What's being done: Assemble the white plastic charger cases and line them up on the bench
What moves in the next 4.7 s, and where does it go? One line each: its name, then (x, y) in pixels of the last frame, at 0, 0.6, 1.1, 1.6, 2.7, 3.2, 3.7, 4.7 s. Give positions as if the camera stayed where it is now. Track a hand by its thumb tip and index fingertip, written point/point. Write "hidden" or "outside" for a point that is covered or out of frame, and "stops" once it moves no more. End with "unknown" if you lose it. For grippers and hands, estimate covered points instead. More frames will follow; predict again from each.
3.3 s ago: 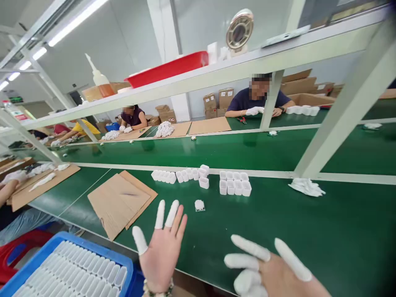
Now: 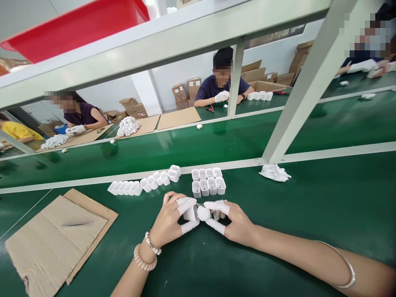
white plastic charger case: (190, 212) (191, 213) (192, 214) (195, 216) (199, 214) (202, 220) (204, 223) (206, 227)
charger circuit module with white cap: (203, 213) (202, 213) (202, 213) (204, 217) (204, 215) (206, 221) (206, 225) (208, 228)
left hand: (197, 220)/(198, 202) (197, 219)/(199, 203) (199, 222)/(200, 202) (203, 229)/(202, 206) (205, 223)/(203, 200) (211, 230)/(211, 213) (209, 228)/(212, 214) (215, 238)/(216, 215)
right hand: (209, 219)/(203, 206) (208, 219)/(202, 207) (208, 221)/(200, 206) (209, 216)/(201, 191) (209, 217)/(199, 192) (209, 233)/(199, 216) (210, 234)/(203, 225) (209, 234)/(196, 203)

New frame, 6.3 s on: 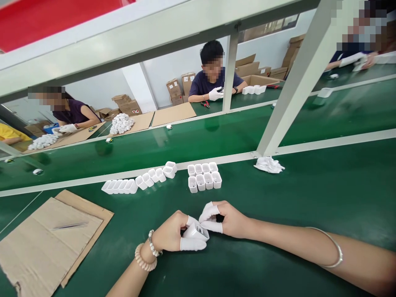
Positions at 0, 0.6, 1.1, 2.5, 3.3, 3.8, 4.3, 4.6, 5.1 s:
white plastic charger case: (197, 232) (199, 234) (199, 235) (198, 234) (198, 233) (198, 232) (203, 221) (191, 211) (192, 158)
charger circuit module with white cap: (201, 231) (204, 233) (204, 235) (202, 234) (202, 233) (202, 232) (198, 197) (196, 181) (194, 156)
left hand: (207, 254)/(207, 240) (210, 254)/(207, 245) (208, 253)/(203, 245) (207, 255)/(207, 243) (208, 257)/(204, 243) (209, 254)/(204, 240) (207, 225)/(195, 221) (188, 216)/(189, 208) (168, 192)/(166, 174)
right hand: (202, 229)/(200, 227) (203, 226)/(206, 226) (204, 237)/(204, 225) (205, 235)/(204, 227) (203, 230)/(201, 225) (204, 232)/(202, 224) (200, 220)/(196, 212) (185, 219)/(185, 200) (200, 164)/(199, 162)

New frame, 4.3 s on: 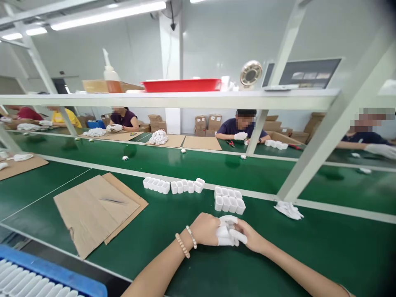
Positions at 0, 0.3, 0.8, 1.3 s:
white plastic charger case: (228, 233) (220, 219) (224, 180) (237, 179)
charger circuit module with white cap: (226, 211) (226, 198) (226, 179) (237, 178)
left hand: (230, 239)/(218, 233) (218, 222)/(219, 216) (203, 198)/(205, 184) (197, 201)/(198, 193)
right hand: (228, 229)/(221, 225) (215, 223)/(213, 212) (230, 186)/(230, 184) (237, 179)/(238, 177)

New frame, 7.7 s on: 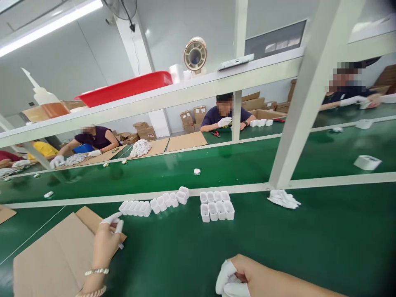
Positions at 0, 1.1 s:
white plastic charger case: (205, 213) (208, 225)
charger circuit module with white cap: (197, 172) (212, 170)
left hand: (124, 222)/(125, 220) (211, 231)/(211, 213)
right hand: outside/(217, 293) (208, 172)/(209, 168)

